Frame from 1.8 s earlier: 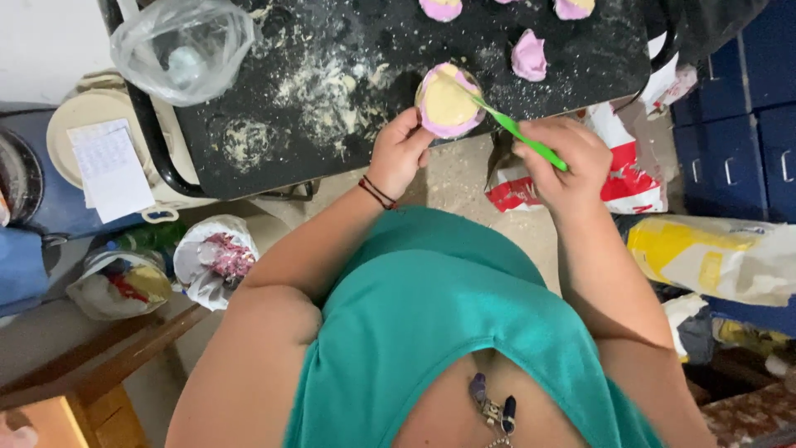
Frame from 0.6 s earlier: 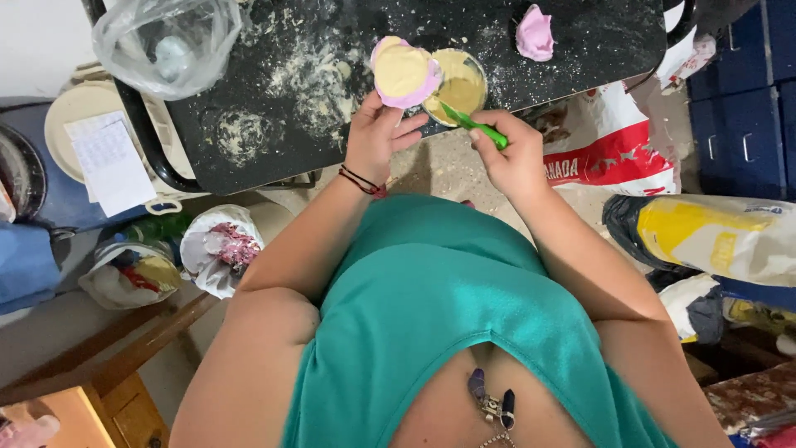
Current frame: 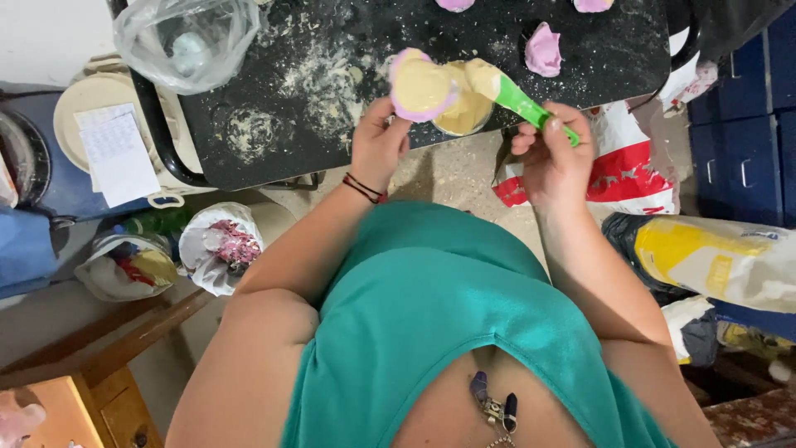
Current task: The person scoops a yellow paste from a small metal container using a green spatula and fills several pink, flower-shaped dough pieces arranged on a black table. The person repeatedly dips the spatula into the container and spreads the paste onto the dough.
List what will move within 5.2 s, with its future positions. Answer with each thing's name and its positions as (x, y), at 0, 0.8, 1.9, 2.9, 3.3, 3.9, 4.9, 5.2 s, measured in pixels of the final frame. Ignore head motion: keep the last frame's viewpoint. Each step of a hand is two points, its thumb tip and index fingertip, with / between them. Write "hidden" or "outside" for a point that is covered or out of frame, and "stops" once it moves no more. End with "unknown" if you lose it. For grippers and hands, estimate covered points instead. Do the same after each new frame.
green spatula: (520, 102) (509, 118) (550, 119) (506, 131) (486, 114) (491, 121) stops
larger pink flower-shaped mold: (422, 85) (463, 92) (451, 81) (451, 90) (416, 38) (491, 27) stops
pink flower-shaped mold: (542, 50) (542, 50) (542, 50) (542, 50) (542, 50) (550, 40) (537, 36) (433, 49)
left hand: (403, 110)/(410, 103) (445, 115)/(449, 121) (435, 108)/(441, 108) (430, 119)/(437, 119) (400, 75)/(404, 76) (471, 32)/(476, 29) (465, 87)/outside (429, 90)/(403, 8)
right hand: (553, 119)/(549, 108) (516, 138)/(517, 125) (561, 147)/(569, 129) (517, 155)/(518, 139) (500, 119)/(496, 119) (522, 68)/(586, 10) (508, 79)/outside (415, 97)/outside

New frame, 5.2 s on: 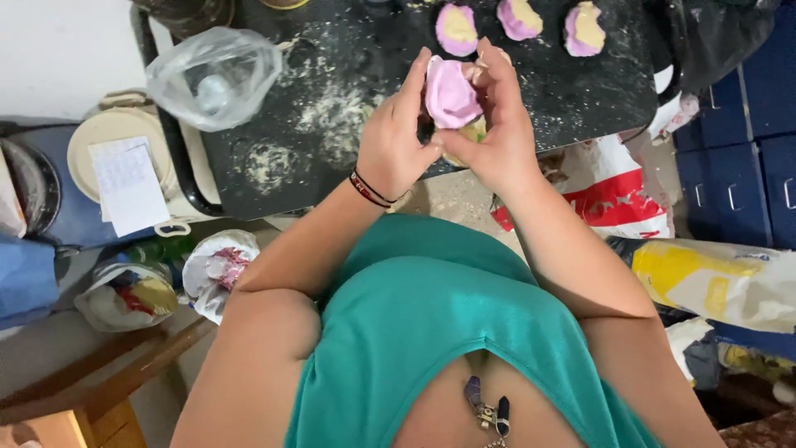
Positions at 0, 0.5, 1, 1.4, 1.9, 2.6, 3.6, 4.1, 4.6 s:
green spatula: (500, 153) (500, 153) (500, 153) (500, 153) (500, 153) (496, 150) (466, 116) (520, 133) (530, 118)
small metal cup of yellow paste: (463, 137) (463, 137) (463, 137) (463, 137) (463, 137) (463, 137) (442, 102) (437, 96) (436, 107)
pink flower-shaped mold: (451, 92) (365, 102) (386, 103) (408, 107) (452, 160) (363, 126) stops
left hand: (445, 126)/(425, 58) (390, 139)/(364, 53) (393, 104)/(383, 67) (422, 144)/(402, 62) (461, 193)/(441, 116) (382, 146)/(335, 97) (407, 69)/(447, 75) (402, 63)/(440, 66) (388, 66)/(447, 72)
right hand: (434, 134)/(483, 46) (359, 145)/(383, 94) (379, 124)/(379, 131) (508, 143)/(495, 137) (611, 212)/(644, 182) (511, 143)/(514, 122) (511, 135)/(490, 116) (536, 157)/(539, 133) (563, 151)/(548, 145)

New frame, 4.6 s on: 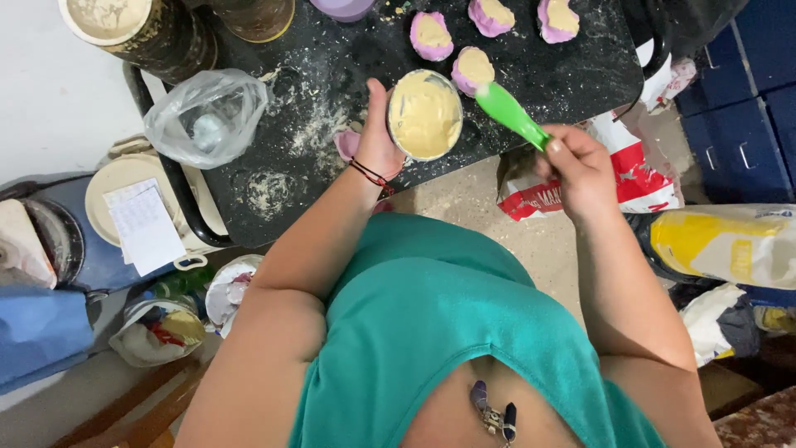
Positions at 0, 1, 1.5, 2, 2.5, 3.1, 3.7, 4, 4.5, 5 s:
green spatula: (512, 116) (459, 101) (480, 108) (468, 112) (466, 118) (478, 135) (475, 112) (443, 106) (439, 134) (449, 135)
small metal cup of yellow paste: (424, 115) (448, 135) (472, 137) (446, 97) (446, 98) (443, 106) (432, 96) (431, 98) (414, 101) (430, 98)
left hand: (369, 87)/(428, 82) (428, 87)/(452, 114) (461, 98)/(468, 91) (419, 97)/(431, 47) (417, 78)/(429, 56) (414, 83)/(441, 74) (424, 91)/(413, 52) (411, 86)/(414, 50) (397, 88)/(398, 56) (394, 88)/(407, 61)
right hand: (550, 143)/(535, 139) (489, 83)/(467, 70) (503, 88)/(490, 80) (536, 123)/(493, 95) (524, 114)/(492, 104) (504, 150)/(501, 130) (514, 144)/(509, 139) (502, 116)/(466, 94) (461, 145)/(462, 153) (468, 157)/(457, 149)

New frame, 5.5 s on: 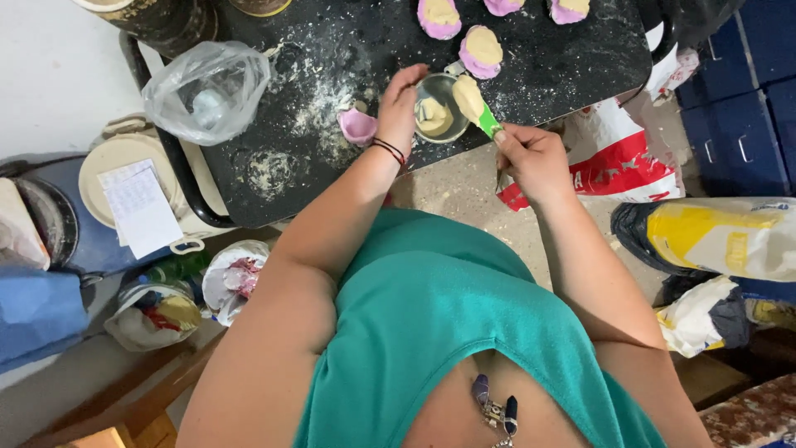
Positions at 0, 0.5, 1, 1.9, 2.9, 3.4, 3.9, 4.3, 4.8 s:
green spatula: (480, 112) (475, 112) (465, 118) (470, 107) (477, 104) (465, 110) (456, 102) (467, 101) (468, 99)
pink flower-shaped mold: (357, 126) (357, 126) (354, 127) (437, 105) (438, 116) (390, 111) (416, 130) (417, 130) (426, 127)
left hand: (412, 88)/(425, 67) (356, 140)/(319, 99) (374, 144)/(334, 110) (460, 139)/(417, 73) (457, 147)/(423, 81) (408, 137)/(370, 84) (429, 156)/(399, 101) (430, 158)/(401, 104) (440, 155)/(413, 102)
right hand: (498, 133)/(490, 127) (492, 130)/(484, 127) (481, 135)/(473, 130) (495, 112)/(492, 99) (509, 106)/(511, 93) (503, 117)/(490, 115) (452, 94)/(450, 91) (472, 85)/(471, 93) (472, 84)/(473, 90)

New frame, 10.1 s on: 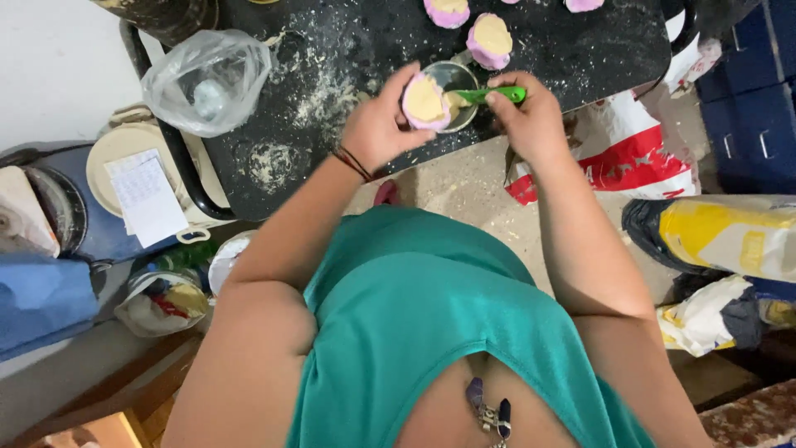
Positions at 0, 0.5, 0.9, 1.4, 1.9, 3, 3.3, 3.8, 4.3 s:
green spatula: (485, 96) (497, 59) (499, 78) (496, 91) (474, 123) (479, 143) (486, 142) (492, 137) (492, 139)
pink flower-shaped mold: (425, 101) (436, 95) (425, 74) (408, 71) (403, 91) (430, 106) (435, 108) (439, 109) (442, 111)
left hand: (430, 138)/(413, 67) (417, 126)/(455, 57) (417, 108)/(437, 31) (420, 105)/(397, 30) (416, 110)/(396, 77) (446, 139)/(415, 74) (450, 140)/(422, 74) stops
right hand: (490, 98)/(491, 87) (494, 63)/(495, 49) (499, 82)/(501, 64) (511, 89)/(508, 81) (494, 121)/(487, 114) (487, 159)/(491, 147) (488, 155)/(493, 141) (509, 155)/(511, 143) (504, 156)/(508, 144)

